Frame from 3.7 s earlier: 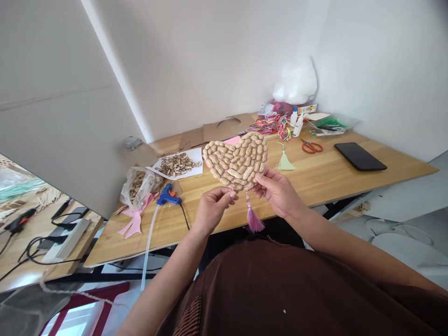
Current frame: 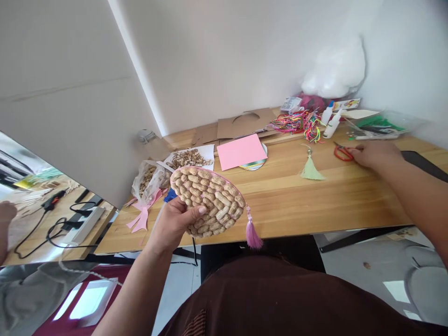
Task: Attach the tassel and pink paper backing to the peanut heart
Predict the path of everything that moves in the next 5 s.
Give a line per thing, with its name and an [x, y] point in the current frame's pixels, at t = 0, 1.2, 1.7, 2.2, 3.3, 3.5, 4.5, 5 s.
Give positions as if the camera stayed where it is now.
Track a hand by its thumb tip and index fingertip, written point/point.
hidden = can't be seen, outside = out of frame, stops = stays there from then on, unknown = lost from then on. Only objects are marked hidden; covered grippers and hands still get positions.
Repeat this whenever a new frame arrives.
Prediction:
peanut shell heart with pink tassel: [208, 202] [208, 204] [209, 203] [205, 207] [204, 214] [208, 217] [211, 220] [213, 222]
red-handled scissors: [342, 152] [342, 152] [342, 152] [336, 157] [262, 232] [261, 233] [265, 240] [268, 244]
left hand: [207, 207]/[206, 195] [207, 211]/[205, 201] [210, 212]/[207, 201] [208, 215]/[206, 204] [202, 220]/[202, 209] [205, 224]/[205, 211] [209, 226]/[210, 214] [211, 230]/[212, 217]

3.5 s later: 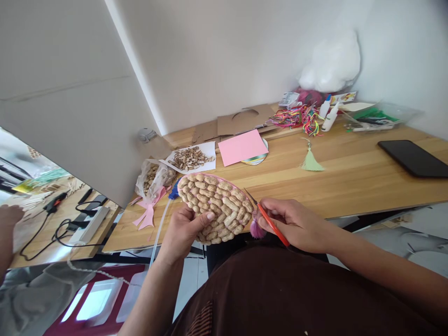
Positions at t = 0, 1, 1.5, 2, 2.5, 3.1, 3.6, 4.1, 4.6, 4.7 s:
peanut shell heart with pink tassel: [216, 208] [220, 211] [222, 213] [223, 215] [226, 217] [229, 218] [231, 219] [233, 219] [235, 219] [238, 220]
red-handled scissors: [269, 219] [273, 225] [278, 228] [279, 228] [281, 226] [283, 226] [285, 226] [286, 225] [287, 226] [289, 227]
left hand: [215, 214]/[213, 203] [219, 216]/[218, 206] [221, 220]/[220, 209] [224, 221]/[222, 210] [226, 224]/[223, 214] [230, 225]/[227, 216] [231, 227]/[229, 217] [235, 230]/[233, 220] stops
right hand: [258, 222]/[260, 230] [263, 227]/[266, 236] [264, 229]/[264, 238] [264, 227]/[269, 238] [265, 226]/[273, 238] [268, 229]/[274, 238] [269, 228]/[280, 236] [271, 228]/[284, 235] [271, 228]/[289, 232] [271, 228]/[289, 232]

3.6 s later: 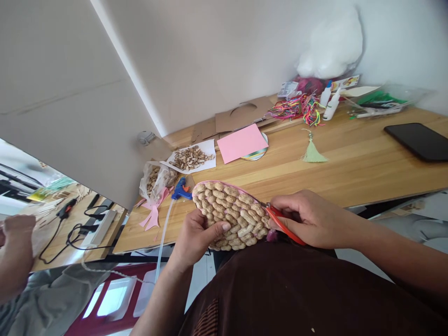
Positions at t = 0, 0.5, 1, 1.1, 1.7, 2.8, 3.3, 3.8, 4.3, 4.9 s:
peanut shell heart with pink tassel: [232, 217] [234, 216] [236, 216] [238, 217] [242, 217] [247, 221] [250, 223] [251, 224] [248, 220] [245, 211]
red-handled scissors: [281, 222] [282, 221] [283, 221] [284, 222] [284, 219] [286, 218] [289, 219] [291, 219] [289, 213] [289, 201]
left hand: [232, 224]/[230, 214] [235, 227]/[234, 218] [236, 228]/[236, 218] [236, 229]/[236, 217] [241, 231]/[239, 219] [244, 234]/[242, 221] [246, 236]/[244, 224] [243, 237]/[243, 226] [235, 230]/[239, 220] [230, 219]/[229, 216]
right hand: [269, 224]/[281, 230] [271, 223]/[285, 229] [271, 223]/[290, 226] [271, 223]/[290, 226] [272, 222]/[292, 222] [275, 219]/[296, 222] [278, 219]/[297, 224] [281, 221]/[301, 225] [280, 216]/[300, 218] [280, 205]/[305, 206]

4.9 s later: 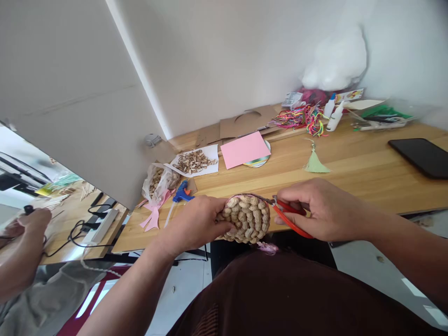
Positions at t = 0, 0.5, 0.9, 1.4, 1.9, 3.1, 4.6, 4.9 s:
peanut shell heart with pink tassel: [244, 218] [241, 202] [224, 166] [210, 185] [213, 188] [232, 186] [244, 202] [237, 199]
red-handled scissors: [286, 212] [279, 194] [291, 170] [316, 159] [347, 154] stops
left hand: [229, 226]/[228, 223] [227, 205]/[228, 205] [221, 173]/[219, 171] [198, 178]/[211, 177] [212, 186]/[213, 183] [229, 189]/[224, 186] [225, 194]/[227, 184] [219, 194]/[218, 186]
right hand: [279, 215]/[304, 217] [274, 192]/[295, 194] [288, 169]/[297, 175] [310, 155]/[324, 165] [289, 166]/[294, 171] [244, 185]/[241, 178] [264, 189]/[259, 180] [264, 192]/[263, 185]

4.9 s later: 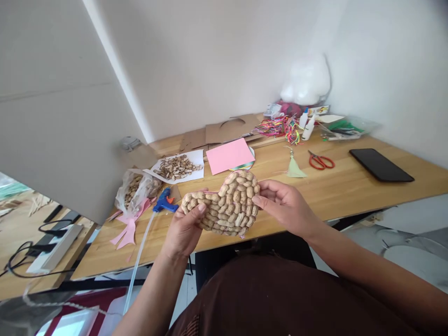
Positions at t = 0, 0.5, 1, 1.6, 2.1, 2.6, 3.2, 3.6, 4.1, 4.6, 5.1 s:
peanut shell heart with pink tassel: [224, 207] [226, 205] [228, 206] [227, 207] [241, 208] [236, 222] [245, 231] [239, 221] [231, 224] [227, 222] [225, 223]
left hand: [205, 203]/[203, 193] [204, 207]/[204, 198] [206, 210]/[206, 198] [212, 213]/[207, 205] [214, 222]/[210, 214] [217, 245]/[220, 224] [220, 243]/[230, 230] [224, 231]/[227, 221] [226, 234]/[224, 223] [230, 235]/[227, 217] [229, 232]/[226, 219]
right hand: [250, 199]/[249, 192] [252, 203]/[248, 187] [258, 204]/[257, 202] [260, 204]/[257, 193] [273, 209]/[268, 204] [269, 218]/[264, 211] [262, 236]/[250, 218] [264, 232]/[254, 203] [240, 216]/[240, 216] [232, 214]/[231, 213] [231, 216]/[231, 218]

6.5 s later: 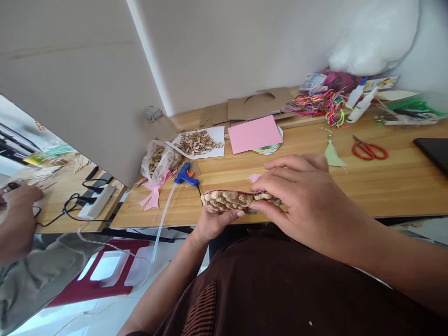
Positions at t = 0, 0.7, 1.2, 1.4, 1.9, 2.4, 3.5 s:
peanut shell heart with pink tassel: [244, 202] [251, 200] [255, 201] [256, 200] [286, 126] [350, 64] [318, 130]
left hand: [245, 212]/[245, 199] [246, 213]/[248, 207] [249, 212]/[249, 206] [250, 212]/[250, 205] [235, 205]/[238, 200] [225, 211]/[227, 205] [230, 200]/[226, 184]
right hand: [256, 197]/[257, 194] [265, 185]/[265, 187] [266, 183]/[263, 184] [268, 185]/[266, 186] [295, 103]/[303, 104] [363, 24]/[387, 18] [341, 103]/[343, 103]

